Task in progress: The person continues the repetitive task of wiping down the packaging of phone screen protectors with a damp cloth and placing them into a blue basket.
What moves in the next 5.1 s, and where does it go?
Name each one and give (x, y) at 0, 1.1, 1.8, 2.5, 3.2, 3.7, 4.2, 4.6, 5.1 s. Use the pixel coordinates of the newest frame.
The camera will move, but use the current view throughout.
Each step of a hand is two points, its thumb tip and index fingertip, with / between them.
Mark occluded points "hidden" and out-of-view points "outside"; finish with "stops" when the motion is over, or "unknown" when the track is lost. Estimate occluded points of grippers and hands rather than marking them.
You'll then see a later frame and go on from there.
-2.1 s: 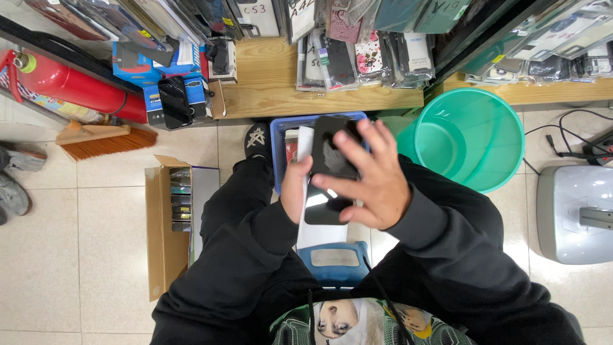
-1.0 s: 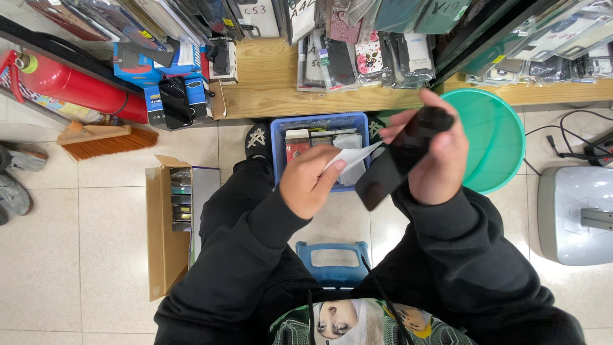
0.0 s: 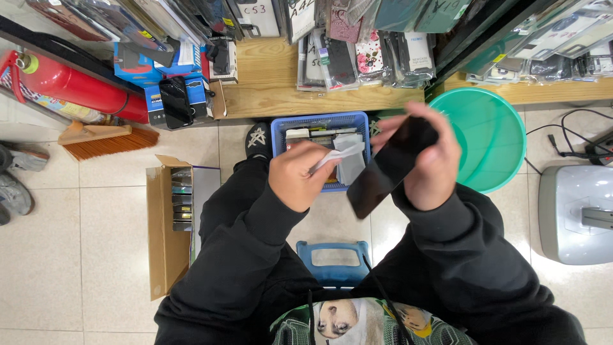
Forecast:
black glass screen protector: (391, 167) (383, 142) hidden hidden hidden hidden hidden hidden hidden
white protective sleeve: (337, 157) (344, 156) (335, 190) (308, 163) (341, 202) (345, 202) (302, 156) (302, 134) (317, 145)
left hand: (335, 158)/(336, 159) (341, 159)/(346, 157) (335, 152)/(335, 156) (279, 119)/(287, 135) (342, 157)/(342, 162) (344, 158)/(338, 174) (268, 115)/(280, 133) (222, 101)/(238, 95) (234, 116)/(229, 104)
right hand: (432, 153)/(408, 106) (402, 140)/(421, 104) (345, 167)/(346, 156) (314, 208)/(317, 218) (350, 163)/(350, 175) (358, 151)/(359, 165) (314, 194)/(321, 212) (316, 174)/(320, 191) (322, 161)/(326, 158)

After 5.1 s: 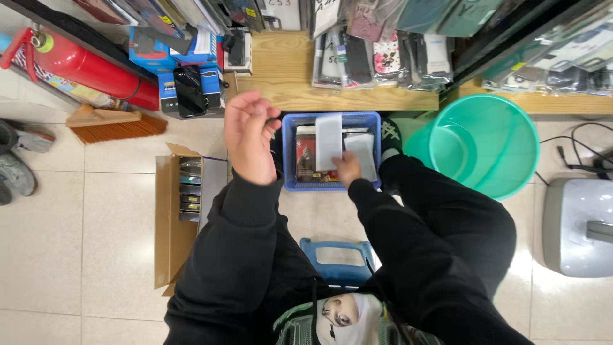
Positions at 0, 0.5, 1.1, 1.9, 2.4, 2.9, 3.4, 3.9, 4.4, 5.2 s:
white protective sleeve: (329, 142) (316, 152) (308, 156) stops
black glass screen protector: hidden hidden hidden hidden hidden hidden hidden hidden (345, 71) (392, 118)
white protective sleeve: (361, 154) (361, 154) (361, 154) (357, 149) (350, 143) (351, 151) (331, 178) (342, 185) (360, 124) (407, 188)
left hand: (262, 107)/(257, 95) (273, 120)/(277, 113) (360, 202)/(355, 182) (364, 209)/(363, 183) (364, 194)/(359, 168) (328, 111)/(323, 98) (321, 134)/(319, 127) (305, 134)/(366, 130) (321, 115)/(375, 128) (365, 164)/(407, 167)
right hand: (333, 159)/(337, 156) (318, 167)/(326, 171) (325, 165)/(334, 158) (347, 169)/(371, 155) (348, 155)/(353, 156) (345, 130)/(347, 128) (328, 179)/(332, 188) (334, 188)/(336, 201) (344, 158)/(339, 154) (426, 124)/(373, 94)

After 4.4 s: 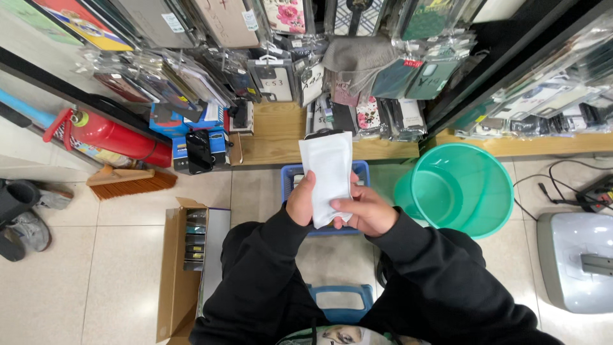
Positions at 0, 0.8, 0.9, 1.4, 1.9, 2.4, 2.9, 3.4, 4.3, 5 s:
black glass screen protector: (326, 133) (364, 169) (364, 171) (393, 171) (363, 195) (352, 209) (348, 206) (345, 205) (318, 187) (348, 210)
white protective sleeve: (329, 179) (362, 227) (363, 228) (376, 235) (368, 234) (351, 213) (343, 209) (341, 209) (308, 191) (339, 209)
left hand: (307, 169)/(356, 176) (345, 208)/(383, 209) (345, 209)/(383, 208) (360, 226)/(396, 226) (340, 192)/(392, 207) (333, 196)/(371, 200) (327, 191)/(362, 188) (321, 191)/(350, 182) (289, 171)/(339, 163) (331, 196)/(364, 193)
right hand: (329, 203)/(326, 200) (390, 174)/(347, 151) (389, 175)/(348, 151) (430, 149)/(400, 123) (392, 154)/(372, 143) (387, 166)/(359, 153) (368, 196)/(363, 152) (356, 219)/(345, 176) (328, 266)/(306, 236) (367, 217)/(349, 179)

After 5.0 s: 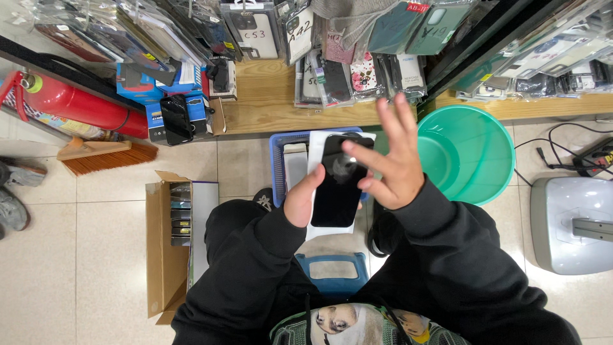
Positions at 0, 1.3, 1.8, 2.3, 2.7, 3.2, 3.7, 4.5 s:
black glass screen protector: (340, 182) (340, 187) (313, 158) (335, 176) (347, 190) (338, 179) (333, 171) (271, 141)
white protective sleeve: (328, 188) (325, 189) (293, 165) (319, 179) (330, 175) (316, 181) (312, 180) (268, 155)
left hand: (321, 167)/(359, 163) (321, 165)/(351, 160) (281, 144)/(335, 137) (314, 153)/(351, 156) (332, 173)/(366, 172) (320, 171)/(351, 158) (308, 150)/(337, 143) (236, 129)/(275, 105)
right hand: (362, 190)/(341, 147) (360, 191)/(342, 143) (320, 254)/(291, 216) (335, 213)/(314, 173) (357, 191)/(345, 141) (363, 178)/(358, 125) (364, 177)/(353, 126) (344, 211)/(315, 175)

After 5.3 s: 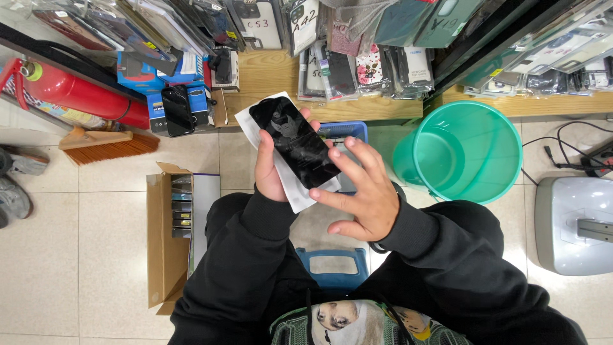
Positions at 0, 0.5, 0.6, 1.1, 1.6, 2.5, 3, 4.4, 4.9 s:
black glass screen protector: (295, 142) (280, 143) (280, 144) (300, 146) (329, 158) (353, 162) (384, 157) (380, 162) (380, 164)
white protective sleeve: (285, 156) (278, 156) (278, 156) (286, 157) (307, 156) (337, 162) (322, 158) stops
left hand: (264, 131)/(305, 112) (247, 132)/(295, 113) (248, 133)/(296, 114) (274, 136)/(307, 116) (323, 154)/(307, 107) (370, 191)/(336, 120) (343, 165)/(318, 119) (347, 158)/(322, 122) (347, 159)/(322, 120)
right hand: (330, 235)/(310, 195) (340, 220)/(322, 175) (342, 219)/(324, 174) (332, 241)/(310, 202) (348, 212)/(323, 173) (372, 166)/(361, 121) (420, 121)/(375, 104) (419, 125)/(373, 104) (422, 132)/(376, 107)

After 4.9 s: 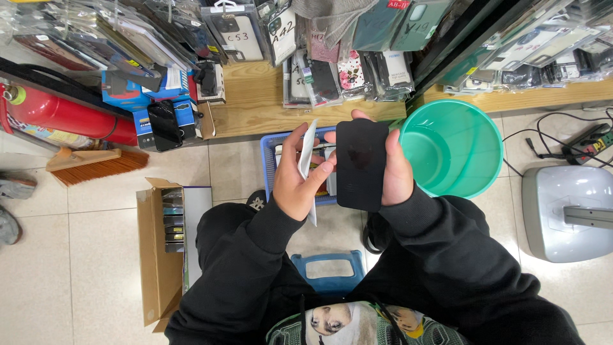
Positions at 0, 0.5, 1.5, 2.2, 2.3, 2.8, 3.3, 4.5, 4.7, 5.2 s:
black glass screen protector: (361, 165) (349, 165) (311, 164) (314, 164) (314, 164) (313, 163) (321, 170) (407, 125) (405, 148) (368, 185)
white protective sleeve: (306, 163) (314, 165) (293, 186) (296, 187) (296, 188) (295, 187) (297, 187) (325, 154) (327, 153) (322, 155)
left hand: (329, 163)/(303, 126) (342, 173)/(315, 127) (279, 155)/(335, 147) (288, 165)/(340, 156) (283, 161)/(337, 154) (288, 157)/(337, 148) (293, 161)/(345, 160) (316, 155)/(324, 148) (311, 154)/(319, 150) (313, 155)/(317, 154)
right hand: (397, 132)/(353, 110) (375, 154)/(350, 115) (362, 146)/(338, 133) (351, 151)/(330, 154) (351, 151)/(332, 154) (354, 149)/(334, 142) (367, 148)/(346, 133) (458, 113)/(437, 83) (455, 130)/(421, 90) (391, 196)/(375, 129)

